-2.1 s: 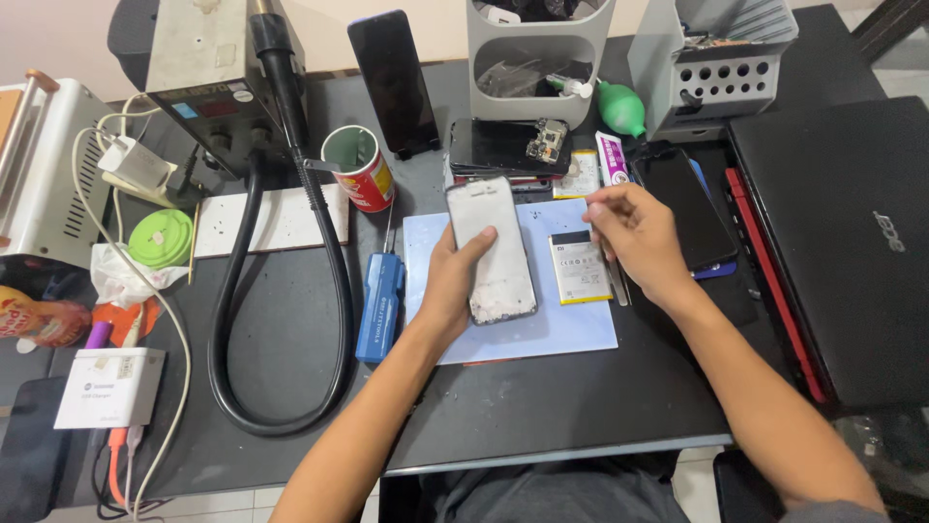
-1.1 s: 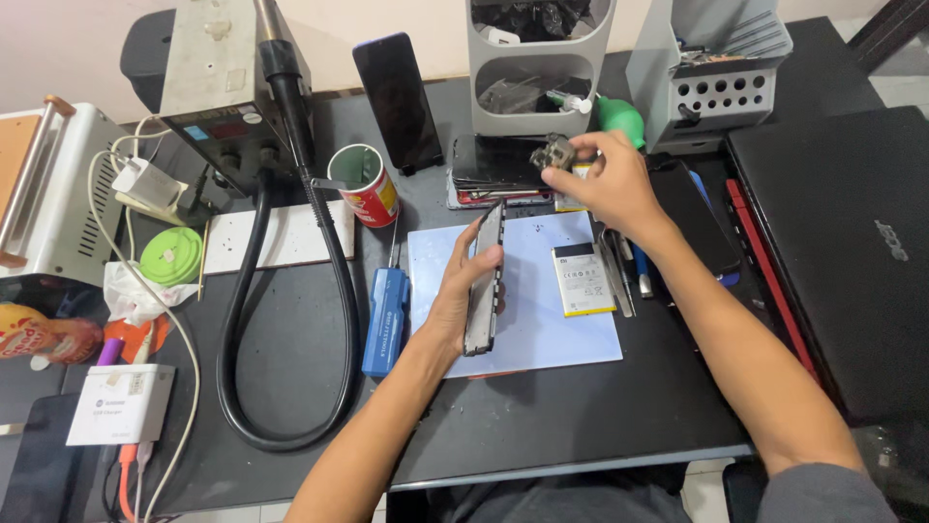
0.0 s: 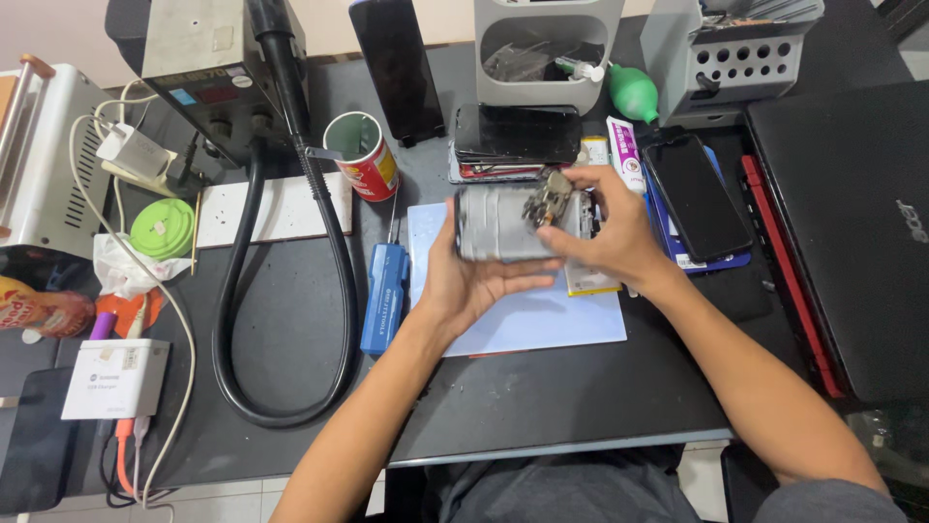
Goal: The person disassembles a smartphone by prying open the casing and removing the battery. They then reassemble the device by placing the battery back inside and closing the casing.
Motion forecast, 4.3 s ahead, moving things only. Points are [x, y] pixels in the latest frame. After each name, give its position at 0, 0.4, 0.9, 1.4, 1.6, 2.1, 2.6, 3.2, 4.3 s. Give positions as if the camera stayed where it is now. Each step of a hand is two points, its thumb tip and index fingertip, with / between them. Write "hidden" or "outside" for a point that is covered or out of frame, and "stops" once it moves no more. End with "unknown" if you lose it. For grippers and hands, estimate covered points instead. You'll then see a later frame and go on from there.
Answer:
smartphone chassis: [515, 222] [526, 219] [554, 240] [555, 244] [557, 248] [554, 258] [553, 262] [552, 271] [541, 271]
small phone circuit board: [547, 199] [548, 193] [529, 210] [530, 213] [532, 215] [524, 214] [524, 218] [526, 224] [524, 217]
left hand: [446, 200]/[527, 209] [509, 225]/[515, 214] [535, 262]/[537, 228] [500, 222]/[521, 206] [500, 220]/[526, 211] [488, 215]/[521, 217] [487, 214]/[520, 223] [490, 214]/[521, 232] [510, 221]/[528, 221]
right hand: [543, 233]/[566, 173] [542, 227]/[570, 169] [526, 247]/[558, 194] [522, 251]/[558, 197] [522, 248]/[556, 196] [547, 226]/[548, 194] [546, 231]/[552, 208] [544, 244]/[535, 196] [545, 236]/[540, 191]

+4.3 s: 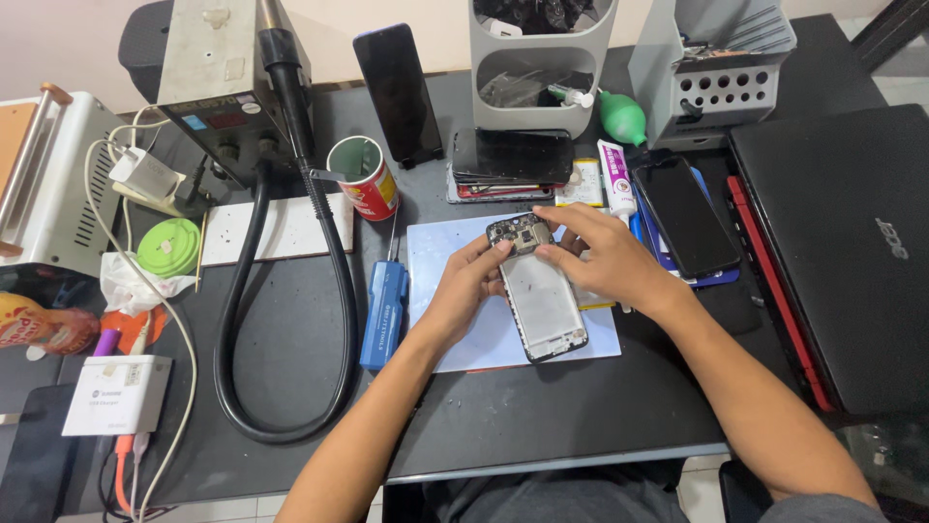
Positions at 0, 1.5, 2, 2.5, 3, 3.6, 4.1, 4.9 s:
smartphone chassis: [537, 288] [532, 292] [530, 294] [530, 293] [521, 284] [490, 257] [489, 263] [496, 274]
small phone circuit board: [520, 235] [528, 242] [528, 243] [526, 242] [531, 233] [480, 207] [479, 212] [493, 223]
white phone battery with yellow edge and black top: [589, 293] [589, 293] [589, 293] [589, 293] [589, 293] [583, 275] stops
left hand: [506, 239]/[524, 240] [509, 245]/[528, 238] [509, 246]/[526, 238] [515, 246]/[527, 236] [514, 247]/[525, 243] [466, 223]/[477, 226] [462, 221]/[475, 225] [483, 235]/[480, 217]
right hand: [540, 254]/[536, 210] [547, 226]/[541, 220] [547, 232]/[538, 234] [543, 235]/[534, 237] [543, 228]/[531, 231] [575, 273]/[590, 232] [572, 286]/[591, 237] [580, 294]/[592, 235]

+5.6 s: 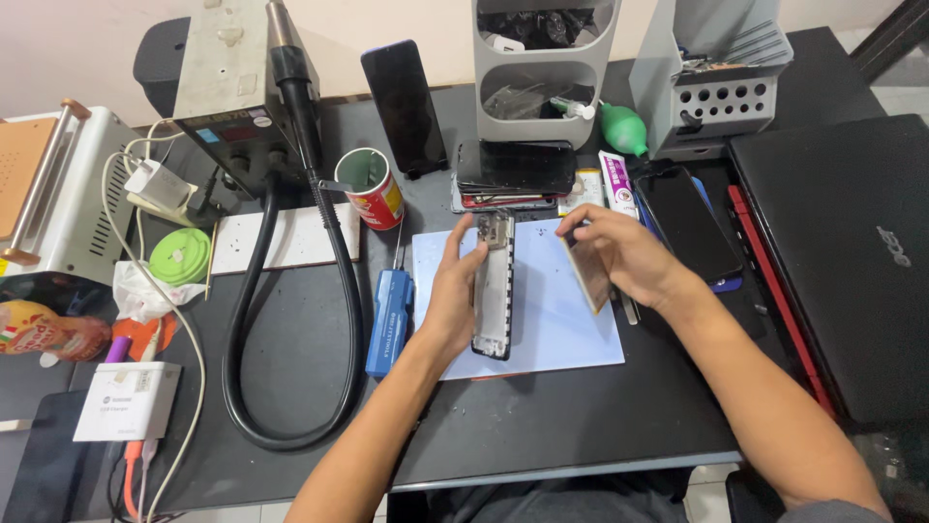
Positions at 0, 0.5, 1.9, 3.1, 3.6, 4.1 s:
smartphone chassis: [493, 286] [488, 287] [494, 275] [523, 268] stops
small phone circuit board: [495, 232] [491, 235] [507, 227] [509, 222] [514, 221] [516, 221]
white phone battery with yellow edge and black top: [586, 270] [576, 273] [593, 309] [577, 262] [543, 274] [537, 277]
left hand: [483, 250]/[476, 218] [506, 258]/[483, 234] [533, 272]/[491, 228] [506, 257]/[510, 235] [511, 256]/[516, 233] [511, 254]/[517, 229]
right hand: [575, 229]/[559, 225] [562, 236]/[547, 234] [543, 266]/[539, 284] [570, 238]/[554, 214] [544, 257]/[538, 227] [534, 261]/[540, 230]

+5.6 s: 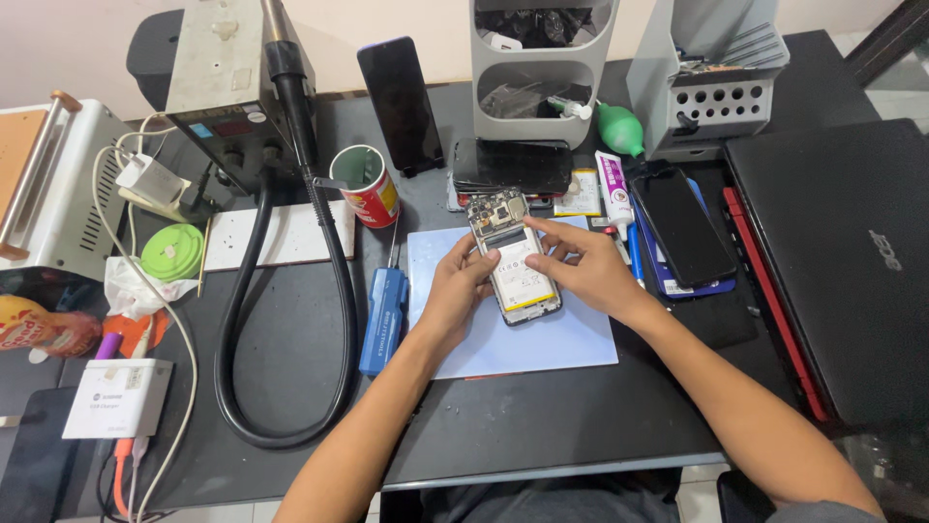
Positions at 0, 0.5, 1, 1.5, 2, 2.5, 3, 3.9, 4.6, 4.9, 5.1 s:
smartphone chassis: [514, 256] [514, 253] [514, 253] [517, 256] [519, 255] [520, 259] [520, 259] [486, 228] [488, 255] [496, 268] [492, 275]
small phone circuit board: [498, 212] [498, 207] [498, 207] [501, 210] [506, 207] [506, 212] [508, 213] [474, 184] [476, 206] [485, 220] [492, 226]
white phone battery with yellow edge and black top: [520, 269] [518, 265] [518, 265] [521, 269] [522, 265] [523, 268] [523, 270] [489, 237] [490, 265] [500, 280] [493, 281]
left hand: [502, 245]/[503, 221] [501, 243]/[502, 217] [501, 243]/[502, 217] [504, 243]/[506, 219] [511, 255]/[510, 225] [513, 259]/[512, 227] [514, 257]/[513, 226] [473, 230]/[474, 217] [483, 241]/[465, 204] [497, 259]/[456, 204] [515, 268]/[480, 214]
right hand: [524, 263]/[520, 214] [519, 260]/[518, 209] [521, 262]/[519, 201] [523, 257]/[521, 223] [526, 247]/[522, 233] [522, 255]/[524, 243] [523, 255]/[524, 245] [518, 263]/[512, 264] [516, 278]/[511, 263] [516, 273]/[516, 255] [511, 285]/[511, 264]

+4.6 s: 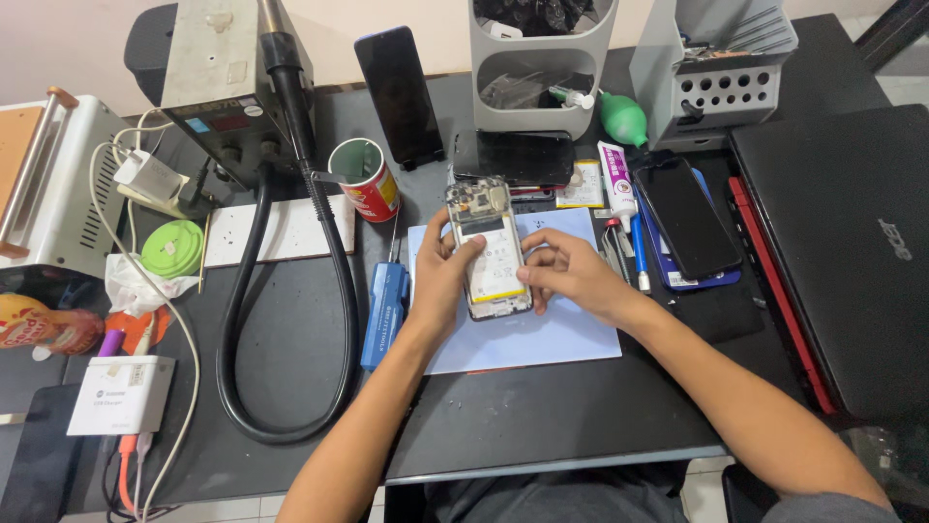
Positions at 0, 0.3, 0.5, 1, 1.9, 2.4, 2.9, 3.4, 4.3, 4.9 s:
smartphone chassis: [489, 248] [498, 262] [494, 269] [468, 262] [473, 251] [472, 239] [455, 226] [463, 229] [470, 232] [484, 238]
small phone circuit board: [478, 199] [487, 214] [493, 219] hidden hidden hidden hidden hidden hidden hidden
phone display panel with ribbon cable: [514, 157] [514, 157] [514, 157] [514, 157] [534, 135] [569, 201] [532, 257] [528, 264] [529, 255] [554, 225]
left hand: [484, 234]/[466, 197] [499, 252]/[457, 197] [517, 261]/[481, 208] [453, 226]/[493, 208] [442, 228]/[497, 211] [445, 217]/[457, 189] [437, 212]/[428, 179] [453, 215]/[439, 179] [460, 217]/[443, 178] [485, 233]/[459, 185]
right hand: [518, 271]/[513, 256] [518, 266]/[517, 249] [514, 278]/[513, 257] [517, 195]/[518, 177] [529, 147]/[540, 131] [586, 225]/[568, 192] [547, 288]/[531, 241] [544, 295]/[529, 250] [542, 278]/[529, 240] [554, 250]/[554, 204]

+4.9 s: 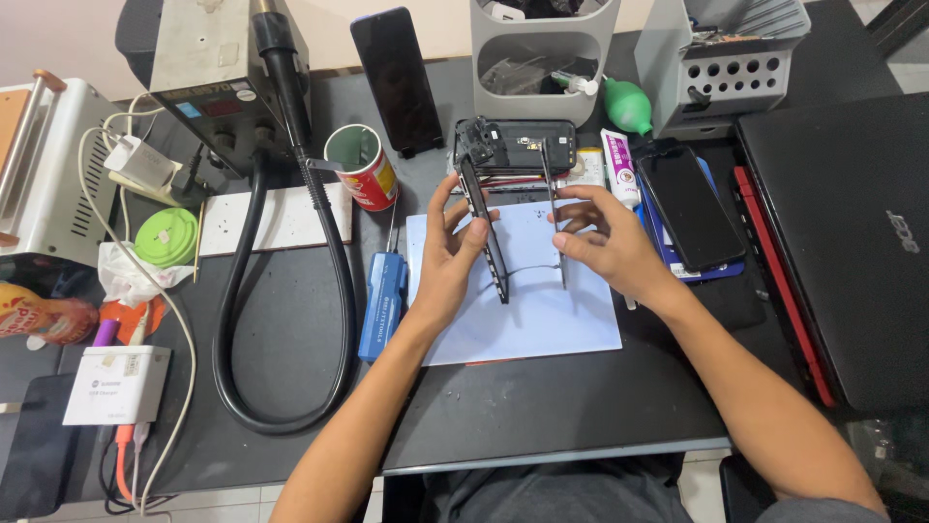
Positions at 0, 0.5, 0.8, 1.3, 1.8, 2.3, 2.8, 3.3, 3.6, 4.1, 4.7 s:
phone display panel with ribbon cable: [555, 215] [536, 234] [532, 236] [551, 219] [563, 204] [569, 200] [570, 196] [570, 200] [557, 205] [560, 214] [542, 218]
right hand: [554, 240]/[555, 193] [537, 262]/[535, 213] [538, 269]/[536, 212] [557, 249]/[556, 186] [577, 242]/[555, 194] [571, 260]/[561, 188] [581, 255]/[564, 185] [579, 259]/[564, 188] [575, 247]/[557, 193] [570, 256]/[562, 189] [545, 263]/[545, 197]

